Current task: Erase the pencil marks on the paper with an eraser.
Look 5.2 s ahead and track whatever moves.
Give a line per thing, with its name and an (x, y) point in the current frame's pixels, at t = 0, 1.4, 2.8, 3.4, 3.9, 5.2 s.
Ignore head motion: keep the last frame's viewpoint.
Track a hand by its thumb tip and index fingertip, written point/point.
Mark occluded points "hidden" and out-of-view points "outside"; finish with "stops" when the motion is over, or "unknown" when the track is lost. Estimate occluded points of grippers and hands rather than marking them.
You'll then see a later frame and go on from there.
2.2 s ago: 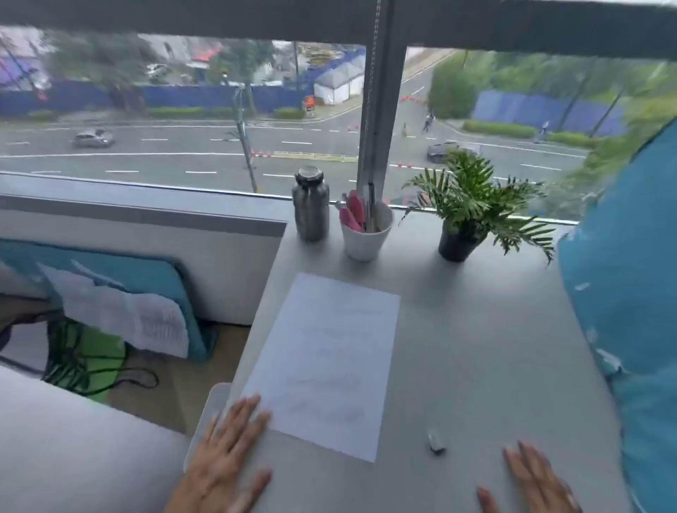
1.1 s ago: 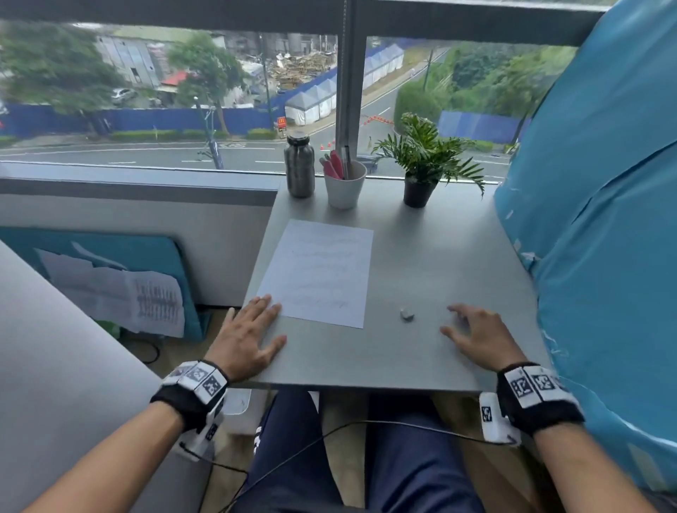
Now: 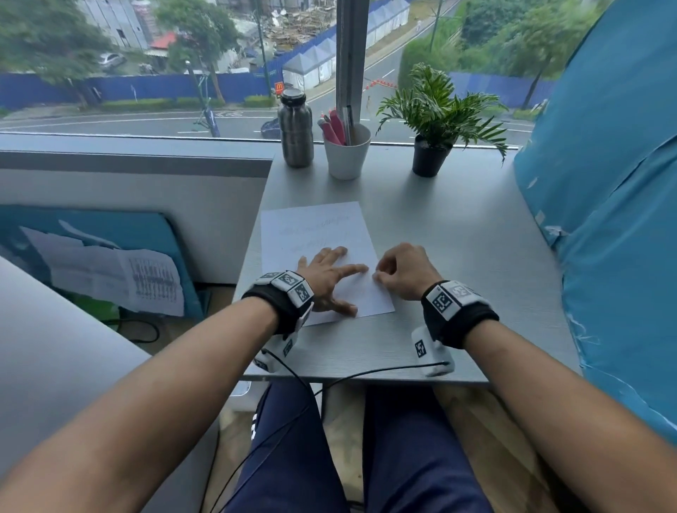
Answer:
white paper sheet with pencil marks: (320, 259) (316, 281) stops
left hand: (357, 315)/(365, 266) (357, 318)/(360, 258) (356, 324)/(367, 258) (357, 324)/(370, 260) (356, 330)/(371, 260) (352, 339)/(371, 259)
right hand: (376, 275)/(378, 277) (386, 265)/(392, 268) (382, 267)/(383, 269) (385, 268)/(386, 268) (388, 267)/(391, 266) (368, 305)/(371, 304)

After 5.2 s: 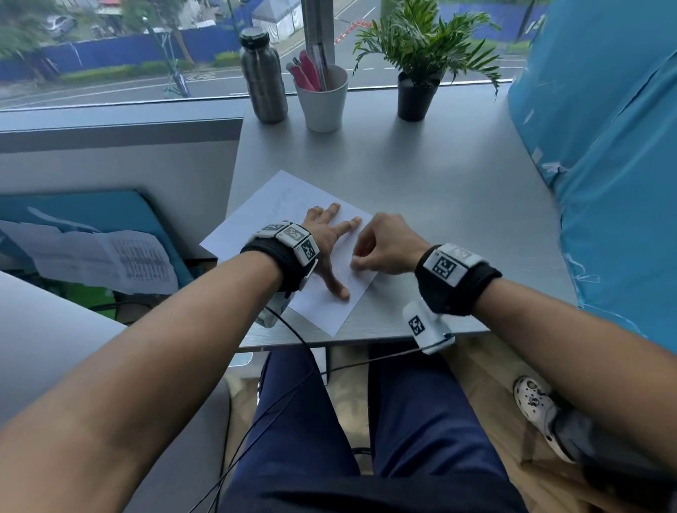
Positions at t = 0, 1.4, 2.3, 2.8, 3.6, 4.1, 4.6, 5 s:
right hand: (357, 265)/(360, 264) (344, 271)/(348, 274) (359, 232)/(364, 232) (357, 242)/(363, 245) (371, 236)/(375, 236) (357, 264)/(364, 266) (360, 263)/(365, 266) (367, 246)/(370, 246)

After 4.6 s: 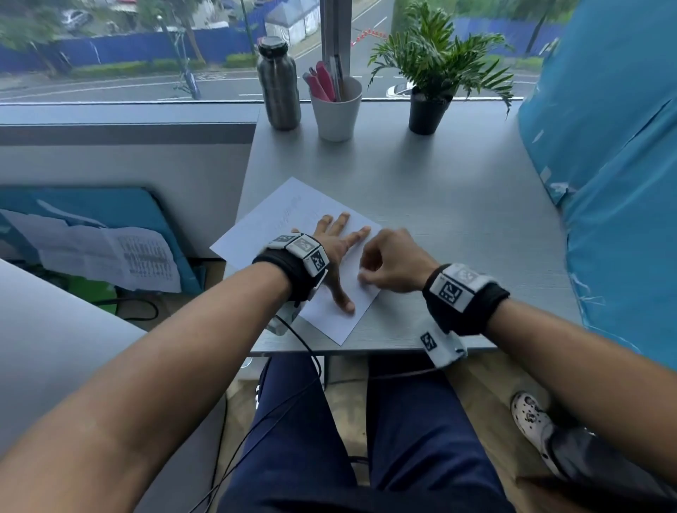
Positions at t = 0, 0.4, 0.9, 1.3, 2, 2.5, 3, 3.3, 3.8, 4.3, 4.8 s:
left hand: (351, 315)/(366, 226) (347, 314)/(360, 237) (347, 317)/(359, 234) (347, 317)/(359, 235) (345, 318)/(360, 237) (345, 318)/(358, 237) (346, 318)/(358, 236) (345, 318)/(356, 233) (324, 302)/(345, 226) stops
right hand: (367, 274)/(372, 277) (375, 258)/(378, 257) (365, 273)/(368, 274) (361, 292)/(364, 292) (365, 262)/(369, 261) (355, 281)/(361, 283) (351, 279)/(359, 279) (355, 278)/(359, 277) (358, 250)/(361, 245) (345, 267)/(349, 267) (349, 251)/(353, 249)

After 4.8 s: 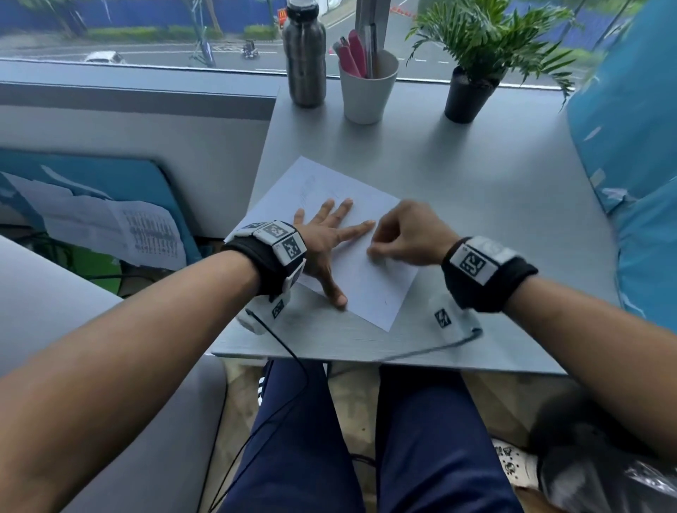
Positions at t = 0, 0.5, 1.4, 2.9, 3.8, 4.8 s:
left hand: (340, 308)/(371, 219) (339, 310)/(370, 220) (340, 310)/(370, 222) (336, 311)/(364, 211) (335, 313)/(370, 213) (350, 298)/(377, 209)
right hand: (373, 250)/(378, 248) (367, 272)/(370, 269) (373, 243)/(379, 242) (363, 255)/(370, 253) (382, 233)/(388, 231) (392, 226)/(398, 226)

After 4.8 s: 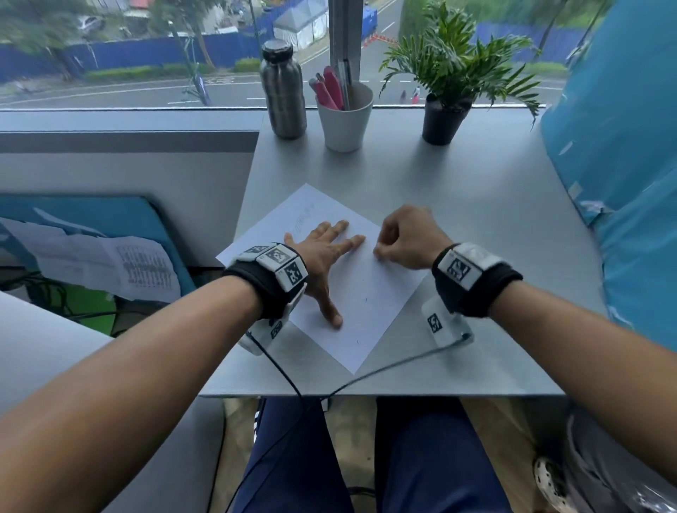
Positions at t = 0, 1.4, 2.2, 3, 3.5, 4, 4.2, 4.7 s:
left hand: (337, 326)/(361, 234) (334, 327)/(356, 231) (336, 328)/(358, 231) (334, 329)/(360, 232) (378, 380)/(414, 329) (402, 342)/(421, 281) (403, 342)/(424, 291) (384, 294)/(394, 237)
right hand: (375, 251)/(381, 250) (354, 266)/(360, 263) (356, 252)/(363, 251) (393, 243)/(402, 243) (406, 259)/(412, 258) (413, 252)/(417, 252) stops

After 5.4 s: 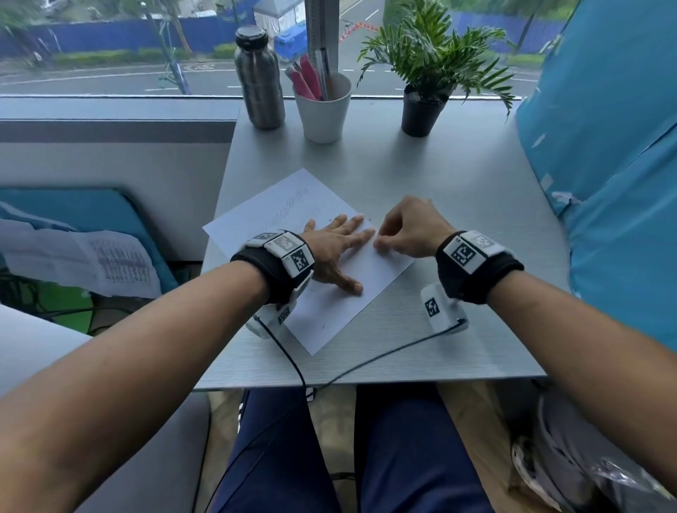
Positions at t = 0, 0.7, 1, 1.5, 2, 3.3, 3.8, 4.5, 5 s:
small white eraser: hidden (371, 251) (367, 225) (364, 230) (360, 240) (358, 230) (357, 229) (354, 236) (360, 229)
left hand: (361, 291)/(371, 227) (345, 278)/(355, 205) (347, 293)/(348, 234) (348, 290)/(349, 216) (347, 293)/(357, 219) (346, 296)/(351, 217) (348, 295)/(350, 216) (354, 295)/(349, 216) (360, 292)/(347, 214)
right hand: (375, 243)/(380, 242) (371, 256)/(371, 250) (367, 228)/(367, 224) (363, 230)/(367, 232) (362, 240)/(364, 243) (358, 233)/(361, 233) (357, 232)/(360, 232) (352, 238)/(357, 239) (357, 234)/(362, 231)

